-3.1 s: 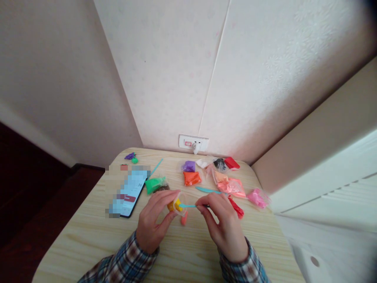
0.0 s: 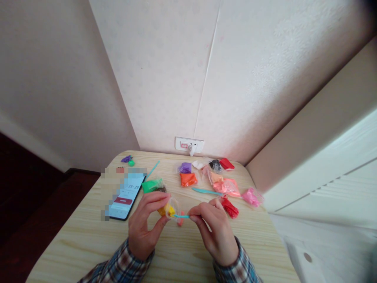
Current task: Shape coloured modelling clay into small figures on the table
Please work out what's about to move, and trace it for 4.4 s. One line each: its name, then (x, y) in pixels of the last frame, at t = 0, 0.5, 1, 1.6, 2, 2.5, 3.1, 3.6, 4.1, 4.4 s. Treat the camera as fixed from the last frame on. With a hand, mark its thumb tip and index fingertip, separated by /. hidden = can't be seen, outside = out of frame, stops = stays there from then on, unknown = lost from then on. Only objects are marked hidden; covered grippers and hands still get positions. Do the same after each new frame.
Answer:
bag of yellow clay: (168, 211) (170, 210) (170, 209) (168, 198) (175, 191) (172, 192) stops
light blue sculpting tool: (185, 217) (186, 219) (188, 217) (203, 197) (197, 197) (188, 203) (194, 198) (196, 201) (193, 204) hidden
tiny piece of yellow clay: hidden hidden hidden (196, 190) (189, 191) (180, 198) (172, 197) hidden hidden hidden
left hand: (166, 213)/(169, 202) (168, 213)/(171, 202) (168, 212)/(171, 201) (173, 199)/(175, 188) (177, 195)/(181, 180) (181, 198)/(179, 199) (171, 196)/(167, 201) (169, 193)/(169, 203) (173, 196)/(173, 198) (179, 205)/(178, 213)
right hand: (193, 214)/(190, 223) (192, 216)/(189, 227) (192, 213)/(190, 224) (208, 198)/(202, 202) (203, 199)/(197, 202) (195, 206)/(190, 208) (202, 200)/(199, 202) (202, 201)/(198, 200) (197, 203)/(193, 199) (188, 212)/(185, 205)

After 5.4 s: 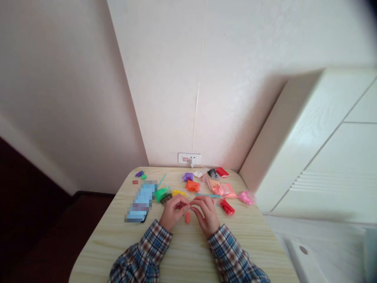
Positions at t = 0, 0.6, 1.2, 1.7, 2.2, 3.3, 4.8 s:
left hand: (190, 205)/(189, 207) (191, 209)/(189, 212) (191, 209)/(188, 213) (192, 208)/(189, 212) (192, 208)/(189, 211) (191, 208)/(188, 212) (186, 200)/(185, 200)
right hand: (194, 206)/(191, 204) (193, 210)/(191, 209) (193, 210)/(191, 210) (194, 210)/(191, 211) (194, 209)/(192, 210) (194, 209)/(191, 210) (202, 195)/(200, 197)

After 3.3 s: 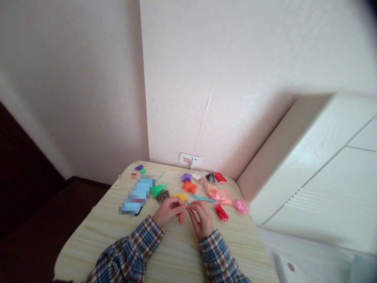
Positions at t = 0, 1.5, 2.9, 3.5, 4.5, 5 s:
left hand: (186, 208)/(182, 211) (182, 199)/(181, 199) (177, 195)/(176, 197) (178, 197)/(174, 198) (174, 193)/(175, 193) (172, 191)/(174, 192)
right hand: (188, 210)/(185, 210) (198, 197)/(195, 199) (198, 199)/(194, 206) stops

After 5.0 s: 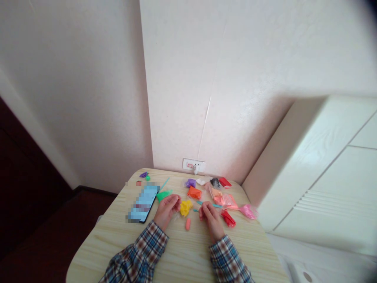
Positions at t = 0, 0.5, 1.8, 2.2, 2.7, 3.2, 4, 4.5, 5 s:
left hand: (179, 197)/(181, 199) (178, 198)/(178, 198) (180, 198)/(179, 198) (186, 204)/(183, 204) (193, 215)/(194, 215) (201, 222)/(203, 224) (201, 222)/(199, 223) stops
right hand: (203, 205)/(202, 211) (205, 203)/(204, 210) (205, 204)/(203, 208) (203, 207)/(202, 208) (212, 203)/(212, 206) (214, 203)/(212, 208) (215, 203)/(213, 205) (214, 203)/(210, 205) (215, 203)/(211, 208)

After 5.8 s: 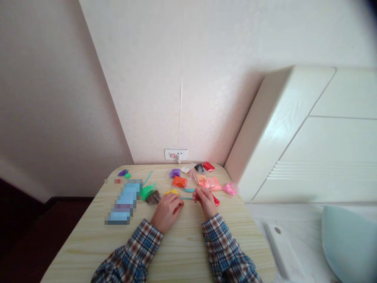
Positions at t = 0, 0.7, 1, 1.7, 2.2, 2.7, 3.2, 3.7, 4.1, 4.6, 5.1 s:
salmon pink clay roll: hidden (175, 212) (173, 209) (169, 201) (170, 201) (169, 202) (168, 202) (170, 204) (168, 200) stops
tiny piece of yellow clay: hidden hidden hidden hidden hidden hidden (188, 194) (189, 194) (197, 180) (186, 173) (184, 192)
left hand: (182, 205)/(184, 206) (177, 215)/(178, 209) (175, 210)/(180, 206) (173, 206)/(170, 200) (174, 207)/(171, 200) (173, 205)/(171, 199) (171, 202)/(170, 199) (171, 204)/(174, 199) (171, 203)/(171, 196) (171, 207)/(170, 195) (171, 208)/(170, 196)
right hand: (196, 188)/(195, 196) (195, 189)/(194, 196) (194, 189)/(192, 193) (191, 191)/(191, 197) (187, 195)/(188, 195) (187, 195)/(187, 196) (187, 194)/(189, 196) (189, 194)/(188, 199) (199, 184)/(196, 185) (188, 178)/(185, 182) (185, 192)/(186, 198)

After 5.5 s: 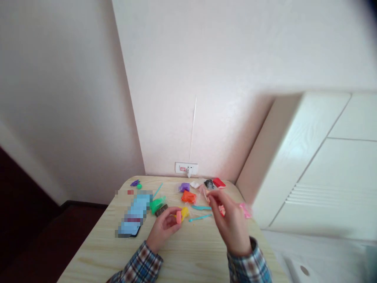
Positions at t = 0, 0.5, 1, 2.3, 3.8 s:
tiny piece of yellow clay: (208, 194) (196, 211) (196, 211) (202, 205) (197, 203)
left hand: (183, 224)/(182, 209) (185, 231)/(186, 213) (184, 228)/(186, 214) (184, 227)/(184, 214) (181, 219)/(182, 209)
right hand: (212, 197)/(208, 199) (197, 211)/(195, 216) (197, 211)/(195, 214) (202, 206)/(201, 207) (196, 204)/(195, 206)

